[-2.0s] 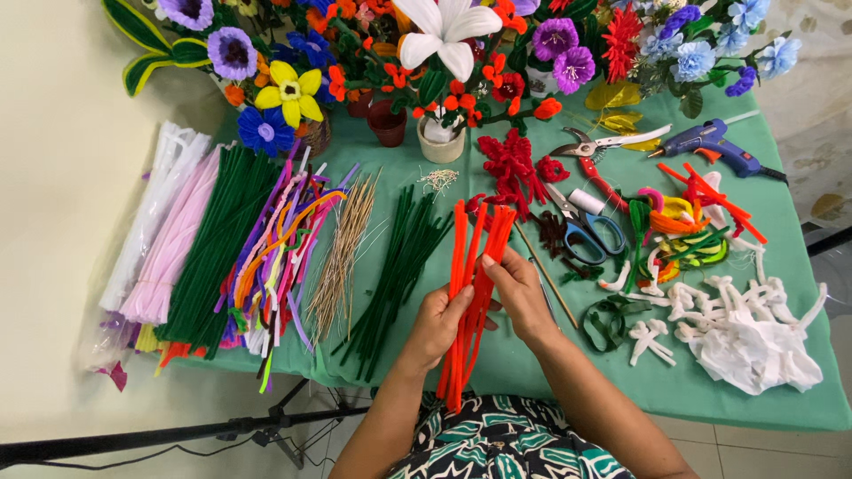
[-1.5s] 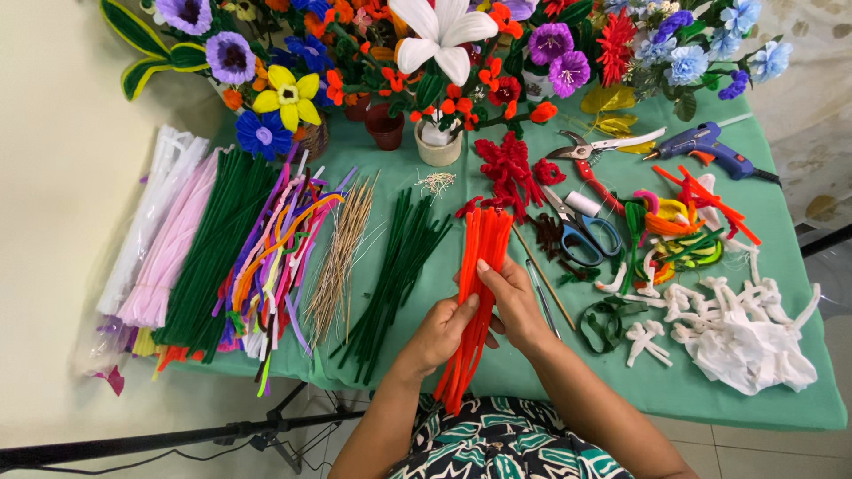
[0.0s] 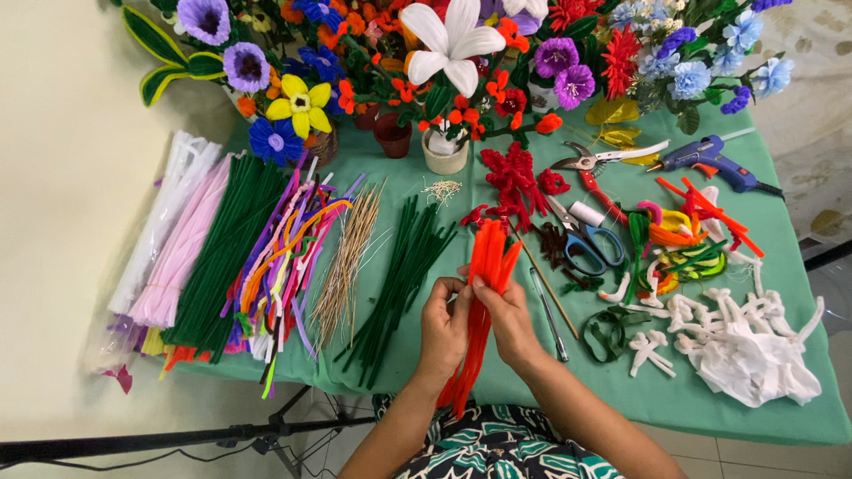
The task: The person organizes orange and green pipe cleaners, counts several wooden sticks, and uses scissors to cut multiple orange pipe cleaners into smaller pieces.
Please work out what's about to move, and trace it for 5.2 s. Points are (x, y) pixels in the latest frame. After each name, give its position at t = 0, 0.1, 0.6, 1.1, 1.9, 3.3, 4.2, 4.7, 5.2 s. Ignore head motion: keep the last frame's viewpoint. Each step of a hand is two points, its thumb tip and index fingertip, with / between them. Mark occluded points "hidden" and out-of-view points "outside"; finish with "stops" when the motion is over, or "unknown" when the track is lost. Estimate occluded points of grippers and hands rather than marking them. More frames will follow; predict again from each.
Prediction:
bundle of orange pipe cleaners: (479, 313) (477, 312) (651, 237) (543, 289) (503, 310) (473, 295) (478, 294) (488, 303) (488, 303)
small bundle of dark green pipe cleaners: (399, 286) (399, 286) (399, 286) (393, 284) (366, 280) (373, 289) stops
pair of orange pipe cleaners: hidden hidden hidden hidden hidden hidden (447, 286) (448, 308) (440, 310)
left hand: (465, 287)/(468, 293) (467, 286)/(471, 291) (491, 344)/(496, 339) (430, 287)/(430, 267) (386, 284)/(386, 253) (466, 309)/(468, 284) (451, 289)/(458, 284) (433, 289)/(441, 283) (426, 290)/(434, 283)
right hand: (475, 280)/(467, 273) (470, 284)/(464, 284) (652, 209)/(633, 212) (501, 265)/(495, 256) (481, 290)/(476, 268) (479, 295)/(483, 287) (479, 324)/(486, 316) (583, 254)/(598, 243) (603, 258)/(609, 234)

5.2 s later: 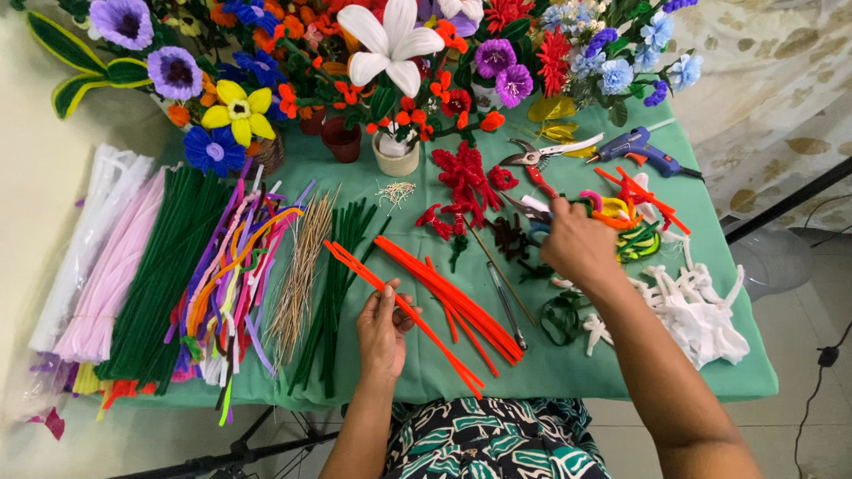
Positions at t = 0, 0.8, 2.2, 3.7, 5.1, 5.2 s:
blue-handled scissors: (535, 218) (565, 260) (612, 242) (601, 237) (499, 268) (497, 268)
pair of orange pipe cleaners: (403, 309) (415, 303) (591, 225) (503, 212) (447, 312) (447, 312)
left hand: (387, 289)/(396, 282) (412, 283)/(423, 275) (581, 239)/(574, 252) (511, 207)/(524, 216) (466, 296)/(476, 307) (469, 302)/(479, 308)
right hand: (555, 244)/(558, 221) (588, 283)/(584, 253) (614, 276)/(614, 276) (571, 247)/(560, 248) (477, 294)/(474, 262) (479, 294)/(478, 265)

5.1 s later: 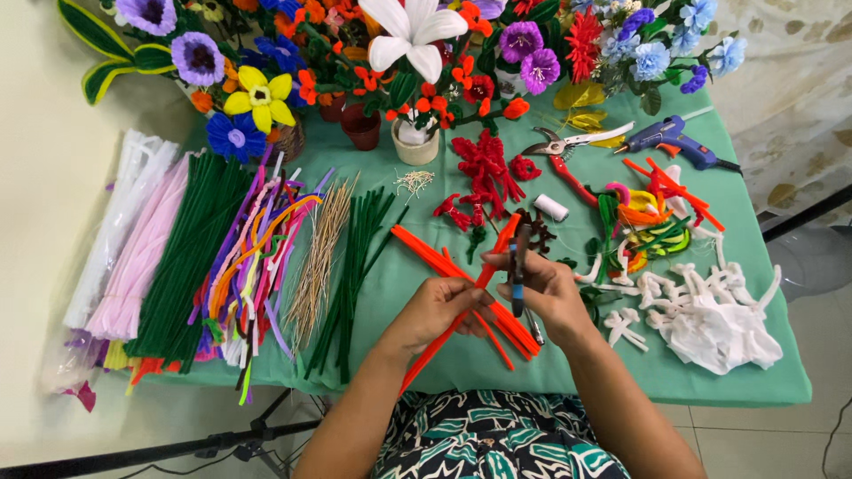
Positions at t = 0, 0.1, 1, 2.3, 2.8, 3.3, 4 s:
blue-handled scissors: (516, 263) (514, 264) (536, 247) (488, 268) (474, 277) (529, 296) (483, 317)
pair of orange pipe cleaners: (462, 306) (461, 306) (461, 298) (451, 228) (441, 229) (419, 234) (454, 271)
left hand: (482, 291)/(491, 302) (484, 297)/(495, 304) (466, 307)/(469, 306) (453, 241)/(459, 238) (442, 241)/(448, 237) (422, 246)/(426, 245) (458, 285)/(461, 284)
right hand: (493, 290)/(490, 257) (495, 289)/(494, 260) (510, 272)/(512, 240) (473, 291)/(476, 295) (457, 305)/(464, 305) (517, 317)/(511, 322) (477, 334)/(475, 344)

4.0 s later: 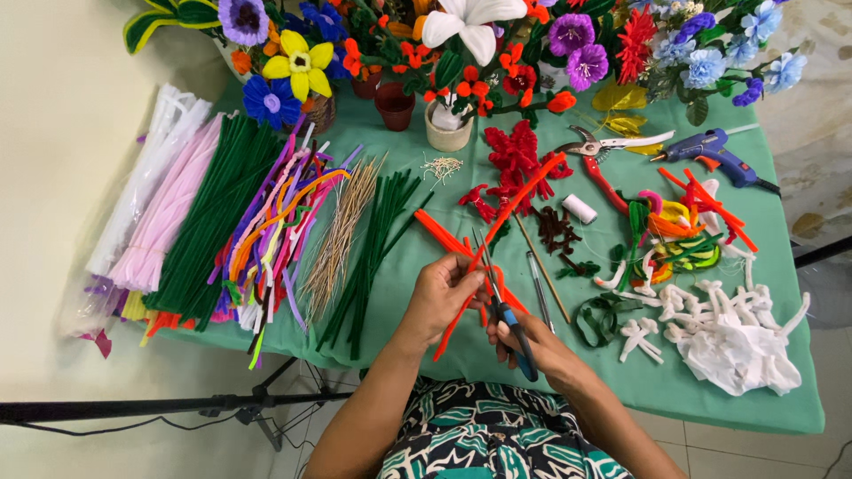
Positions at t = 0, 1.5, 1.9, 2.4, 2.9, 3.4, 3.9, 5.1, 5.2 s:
blue-handled scissors: (502, 309) (501, 305) (499, 300) (495, 303) (499, 306) (520, 307) (523, 313) (511, 324) (507, 322)
pair of orange pipe cleaners: (479, 259) (475, 268) (469, 268) (465, 272) (465, 271) (474, 269) (479, 268) (468, 306) (455, 312)
left hand: (482, 273)/(484, 273) (484, 275)/(488, 276) (480, 271)/(485, 272) (478, 277)/(481, 279) (472, 276)/(479, 281) (476, 266)/(491, 272) (482, 265)/(495, 274) (487, 302)/(497, 318) (484, 299)/(493, 317)
right hand: (495, 324)/(490, 335) (497, 313)/(497, 339) (495, 305)/(494, 336) (497, 311)/(482, 340) (503, 315)/(484, 338) (518, 318)/(512, 341) (518, 328)/(524, 348) (504, 340)/(521, 345) (501, 338)/(525, 347)

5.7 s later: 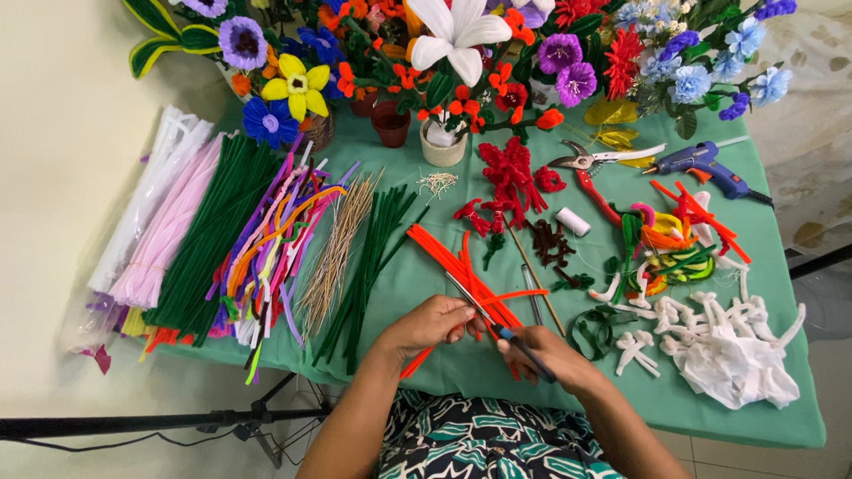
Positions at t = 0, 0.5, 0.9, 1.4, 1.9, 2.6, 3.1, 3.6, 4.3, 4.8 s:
bundle of orange pipe cleaners: (469, 281) (469, 281) (469, 281) (469, 281) (469, 281) (469, 281) (479, 298) (481, 286) (400, 183) (377, 192)
blue-handled scissors: (497, 330) (511, 341) (535, 340) (525, 315) (567, 304) (601, 321) (595, 323) (604, 324) (613, 325) (568, 323)
pair of orange pipe cleaners: (446, 330) (417, 313) (440, 297) (475, 335) (449, 308) (417, 304) (416, 318) stops
left hand: (474, 312)/(483, 330) (445, 263)/(456, 270) (466, 260)/(466, 247) (486, 296)/(497, 284) (481, 259)/(485, 259) (419, 268)/(387, 243) (444, 267)/(459, 261) (447, 247)/(456, 250) (455, 216)/(465, 216) (443, 226)/(455, 228)
right hand: (496, 344)/(510, 364) (524, 356)/(500, 372) (553, 359)/(515, 371) (536, 325)/(501, 351) (591, 319)/(552, 329) (622, 338)/(565, 347) (607, 343)/(562, 347) (619, 347)/(570, 349) (626, 345)/(575, 345) (581, 345)/(540, 351)

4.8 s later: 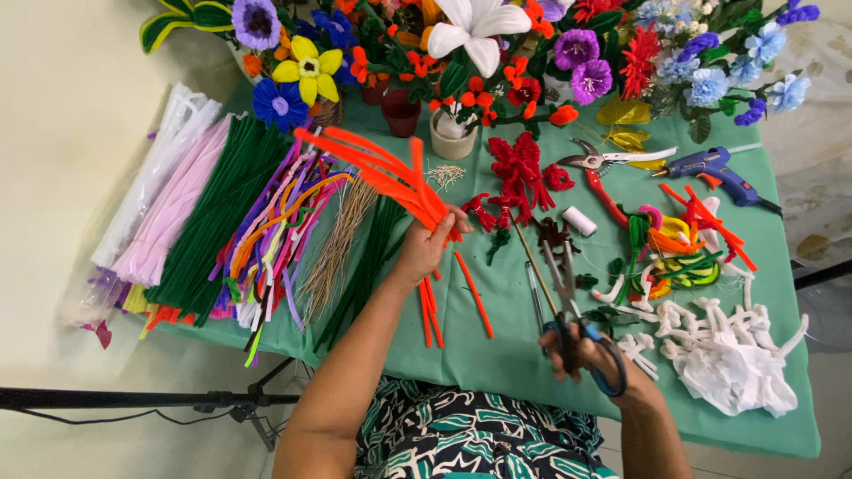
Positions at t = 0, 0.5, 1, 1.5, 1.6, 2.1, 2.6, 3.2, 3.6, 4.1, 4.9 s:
bundle of orange pipe cleaners: (390, 176) (403, 210) (471, 192) (380, 178) (369, 175) (444, 225) (455, 207) (463, 222) (467, 239) (482, 264) (472, 271)
blue-handled scissors: (572, 319) (508, 261) (537, 252) (529, 260) (528, 257) (535, 276) (547, 290) (545, 296) (521, 332) (503, 343) (486, 335)
left hand: (452, 216)/(464, 219) (418, 277)/(430, 275) (477, 265)/(491, 265) (405, 238)/(415, 232) (393, 235)/(397, 225) (467, 296)/(481, 300) (482, 284)/(497, 287) (451, 277)/(464, 278) (480, 332)/(489, 341) (491, 345)/(497, 353) (460, 302)/(495, 297)
right hand: (585, 342)/(543, 346) (496, 266)/(483, 274) (531, 256)/(506, 263) (521, 267)/(502, 268) (520, 267)/(501, 269) (527, 299)/(503, 280) (541, 319)/(509, 280) (536, 324)/(508, 285) (509, 362)/(485, 293) (497, 389)/(474, 317) (478, 364)/(467, 318)

